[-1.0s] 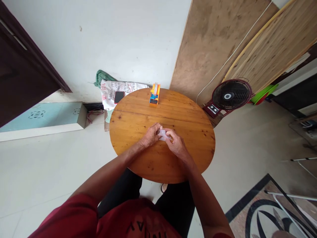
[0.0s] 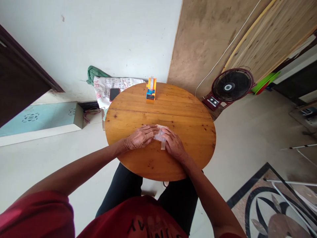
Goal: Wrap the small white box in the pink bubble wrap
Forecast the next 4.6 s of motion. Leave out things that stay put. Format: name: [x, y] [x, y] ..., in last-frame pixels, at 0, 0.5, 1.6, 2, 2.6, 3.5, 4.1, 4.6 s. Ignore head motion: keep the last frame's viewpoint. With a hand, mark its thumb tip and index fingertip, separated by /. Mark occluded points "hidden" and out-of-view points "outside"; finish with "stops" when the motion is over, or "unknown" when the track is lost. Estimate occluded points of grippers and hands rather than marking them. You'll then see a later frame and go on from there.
pink bubble wrap sheet: [160, 135] [161, 135] [165, 122] [165, 124] [167, 128] [168, 127] [167, 128] [165, 127]
small white box with red logo: hidden hidden [165, 122] [165, 124] [167, 128] [168, 127] [167, 128] [165, 127]
left hand: [152, 137]/[161, 133] [155, 138]/[162, 132] [167, 122]/[168, 118] [167, 124]/[169, 119] [170, 130]/[172, 125] [170, 131]/[170, 125] [170, 132]/[170, 127] [169, 126]/[168, 125]
right hand: [167, 141]/[159, 136] [166, 141]/[159, 137] [166, 124]/[165, 117] [171, 120]/[169, 118] [175, 119]/[173, 122] [175, 121]/[173, 124] [176, 120]/[173, 124] [171, 124]/[168, 127]

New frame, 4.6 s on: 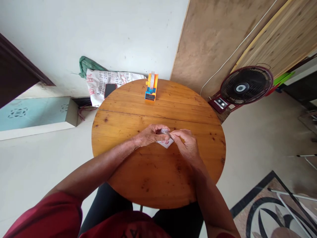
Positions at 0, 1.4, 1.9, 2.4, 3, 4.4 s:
pink bubble wrap sheet: [166, 138] [164, 132] [164, 134] [164, 134] [164, 135] [164, 136]
small white box with red logo: [166, 139] [165, 132] stops
left hand: [171, 139]/[170, 135] [167, 125]/[167, 123] [165, 123]/[165, 126] [165, 126]/[162, 122] [167, 132]/[165, 125] [169, 132]/[169, 127]
right hand: [173, 135]/[169, 138] [168, 139]/[172, 122] [166, 140]/[167, 124] [168, 140]/[172, 121] [172, 131]/[171, 127] [169, 136]/[164, 134]

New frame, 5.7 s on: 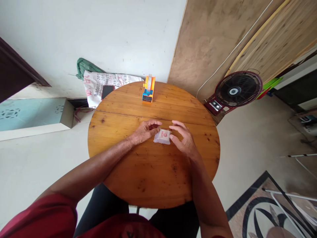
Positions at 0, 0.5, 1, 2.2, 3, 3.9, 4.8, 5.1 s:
left hand: [162, 131]/[162, 126] [163, 133]/[162, 127] [164, 133]/[163, 127] [164, 133]/[164, 128] [161, 128]/[161, 125] [156, 124]/[156, 123] stops
right hand: [171, 136]/[168, 128] [165, 141]/[165, 125] [165, 138]/[165, 127] [169, 136]/[164, 131] [175, 129]/[171, 130] [178, 128]/[174, 128] [178, 126]/[176, 129] [178, 124]/[176, 126]

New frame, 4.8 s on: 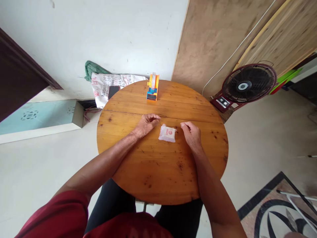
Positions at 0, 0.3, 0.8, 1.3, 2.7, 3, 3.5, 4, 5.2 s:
small white box with red logo: [169, 132] [169, 132] [169, 132] [169, 132] [168, 132] [168, 132] [168, 133] [168, 133] [170, 139]
left hand: [159, 122]/[160, 121] [159, 122]/[160, 121] [155, 122]/[157, 119] [156, 124]/[157, 120] [165, 136]/[168, 129] [166, 136]/[169, 129] [163, 128]/[164, 123] [162, 128]/[164, 125] [169, 145]/[173, 119]
right hand: [183, 124]/[181, 127] [183, 121]/[181, 123] [184, 122]/[182, 121] [184, 122]/[183, 121] [172, 133]/[168, 129] [179, 127]/[171, 128] [175, 129]/[175, 127] [171, 132]/[171, 129] [181, 125]/[180, 126]

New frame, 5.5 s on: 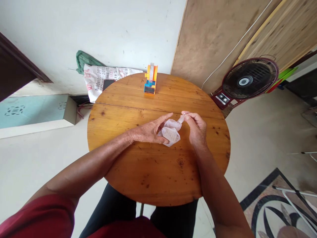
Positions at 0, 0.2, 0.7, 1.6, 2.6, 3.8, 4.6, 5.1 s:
pink bubble wrap sheet: [170, 132] [169, 134] [168, 136] [164, 129] [167, 123] [168, 121] [170, 121] [164, 125]
small white box with red logo: [170, 136] [167, 142] [170, 129] stops
left hand: [168, 144]/[174, 113] [168, 142]/[175, 115] [170, 129]/[170, 127] [170, 127]/[169, 117] [161, 113]/[161, 113] [151, 119]/[156, 109] [161, 122]/[164, 121] [160, 143]/[166, 146]
right hand: [186, 116]/[185, 118] [188, 115]/[187, 117] [190, 114]/[187, 116] [172, 122]/[173, 125] [181, 119]/[179, 125] [187, 120]/[186, 116] stops

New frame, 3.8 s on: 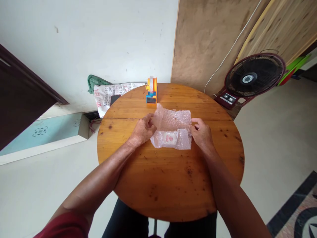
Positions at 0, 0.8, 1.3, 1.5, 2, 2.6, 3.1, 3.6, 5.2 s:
pink bubble wrap sheet: [171, 128] [173, 128] [168, 132] [169, 138] [167, 137] [169, 139] [167, 140] [167, 140] hidden
left hand: [154, 128]/[158, 118] [164, 130]/[167, 129] [163, 151]/[170, 154] [166, 169]/[180, 171] [170, 164]/[179, 160] [177, 169]/[183, 175] [175, 165]/[184, 169] [177, 165]/[190, 163] unknown
right hand: [191, 125]/[189, 121] [191, 127]/[192, 119] [191, 127]/[191, 120] [191, 127]/[192, 120] [193, 128]/[193, 119] [194, 127]/[194, 121] [193, 127]/[192, 128] [194, 126]/[193, 126] [172, 146]/[167, 131]

